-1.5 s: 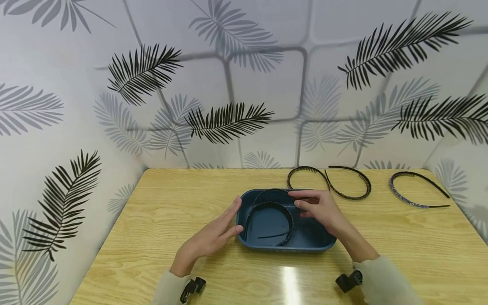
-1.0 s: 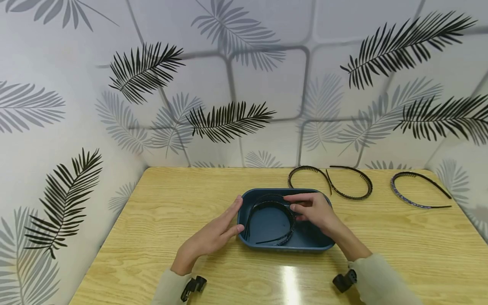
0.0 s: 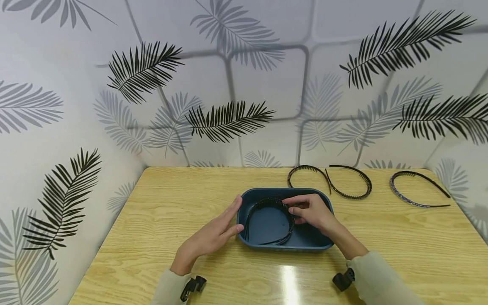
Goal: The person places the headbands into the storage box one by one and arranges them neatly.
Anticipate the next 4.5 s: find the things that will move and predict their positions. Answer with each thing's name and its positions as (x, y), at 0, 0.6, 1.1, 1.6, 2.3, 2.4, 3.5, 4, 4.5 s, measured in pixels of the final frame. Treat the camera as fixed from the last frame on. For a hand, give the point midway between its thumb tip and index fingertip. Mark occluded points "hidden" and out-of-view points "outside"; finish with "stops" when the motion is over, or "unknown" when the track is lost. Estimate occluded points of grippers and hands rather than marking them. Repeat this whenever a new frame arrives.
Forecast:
right hand: (284, 202) (284, 204) (284, 203) (284, 203) (284, 201) (286, 200) (310, 183) (331, 179) (350, 176)

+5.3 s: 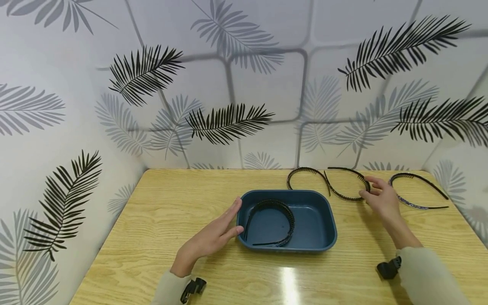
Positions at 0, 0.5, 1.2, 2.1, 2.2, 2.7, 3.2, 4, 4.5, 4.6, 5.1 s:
black comb-toothed headband: (349, 184) (349, 183) (353, 184) (352, 179) (351, 179) (342, 178) (329, 180) (310, 186) (298, 191) (294, 192) (282, 203)
right hand: (354, 181) (355, 185) (360, 184) (359, 180) (359, 180) (352, 178) (342, 178) (325, 180) (312, 184) (310, 185) (298, 192)

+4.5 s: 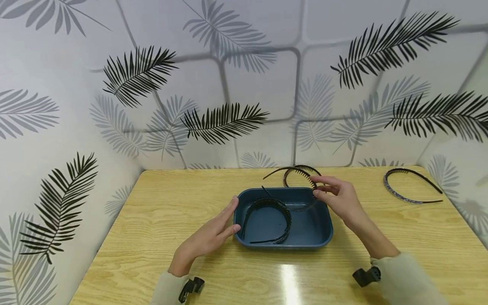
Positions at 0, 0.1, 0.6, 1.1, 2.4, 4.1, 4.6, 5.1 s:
black comb-toothed headband: (293, 189) (289, 190) (278, 200) (271, 209) (268, 216) (265, 219) stops
right hand: (308, 182) (306, 183) (294, 190) (286, 195) (281, 200) (289, 193) (302, 176) (315, 166)

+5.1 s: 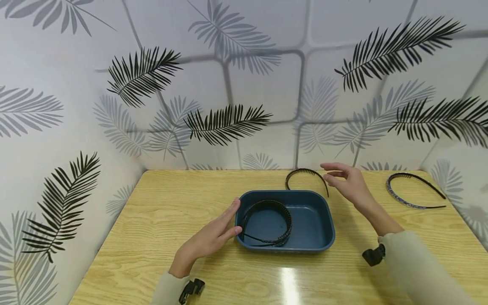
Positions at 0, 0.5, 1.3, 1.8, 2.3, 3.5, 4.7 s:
dark speckled toothed headband: (307, 180) (307, 180) (307, 180) (305, 180) (308, 180) (323, 172) (306, 181)
right hand: (317, 169) (316, 165) (313, 173) (312, 175) (317, 175) (336, 163) (320, 172)

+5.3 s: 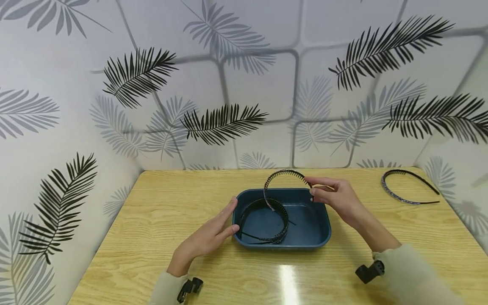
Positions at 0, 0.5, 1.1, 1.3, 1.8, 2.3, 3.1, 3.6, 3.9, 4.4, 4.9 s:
dark speckled toothed headband: (287, 192) (276, 203) (267, 213) (266, 216) stops
right hand: (305, 181) (295, 191) (283, 199) (281, 201) (282, 202) (281, 201) (280, 202) (283, 202) (288, 198) (307, 189) (327, 188)

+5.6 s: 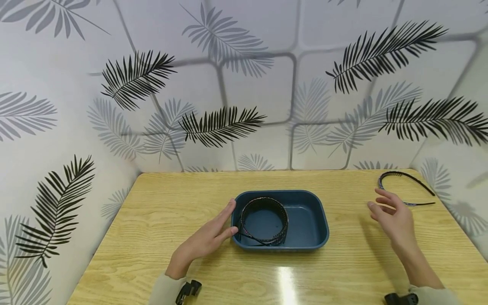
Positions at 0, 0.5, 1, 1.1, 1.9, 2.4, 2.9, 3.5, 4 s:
black headband with blue pattern: (404, 187) (404, 187) (405, 188) (404, 187) (385, 188) (382, 189) (379, 189) (368, 185) (357, 183)
right hand: (362, 192) (385, 196) (394, 195) (394, 195) (391, 190) (390, 189) (384, 190) (377, 189) (367, 186)

